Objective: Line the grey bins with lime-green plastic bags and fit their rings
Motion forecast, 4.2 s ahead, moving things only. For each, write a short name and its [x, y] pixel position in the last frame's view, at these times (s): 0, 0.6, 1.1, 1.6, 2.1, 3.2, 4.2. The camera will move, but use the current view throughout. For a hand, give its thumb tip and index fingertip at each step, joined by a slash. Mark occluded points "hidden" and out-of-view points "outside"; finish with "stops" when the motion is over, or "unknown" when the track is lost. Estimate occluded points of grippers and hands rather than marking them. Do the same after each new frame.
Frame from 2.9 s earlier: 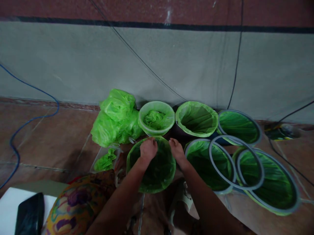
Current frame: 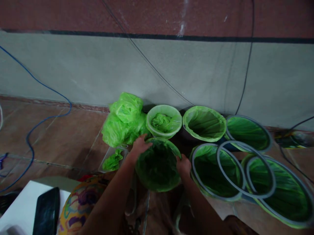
lime-green plastic bag: [158, 164] [157, 165] [158, 167] [159, 166] [157, 168] [159, 168] [162, 169]
left hand: [151, 144]/[147, 135] [153, 141]/[155, 139] [151, 144]/[154, 145] [158, 143]/[157, 141] [153, 141]/[151, 134] [151, 151]/[148, 142] [150, 144]/[150, 141]

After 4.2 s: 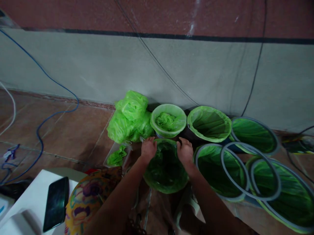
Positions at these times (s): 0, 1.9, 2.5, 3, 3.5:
grey plastic bin ring: [251, 170] [202, 159] [167, 167] stops
left hand: [155, 141]/[154, 138] [151, 142]/[152, 144] [146, 155]/[147, 155] [146, 152]/[147, 151] [146, 153]/[147, 151]
right hand: [178, 142]/[179, 138] [216, 182]/[211, 186] [189, 174]/[191, 176] [189, 171]/[192, 169] [188, 170]/[190, 169]

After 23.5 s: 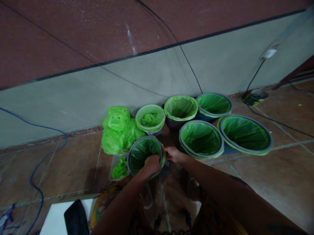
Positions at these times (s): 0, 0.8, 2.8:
lime-green plastic bag: [145, 155] [144, 158] [144, 162]
grey plastic bin ring: [145, 156] [143, 158] [144, 163]

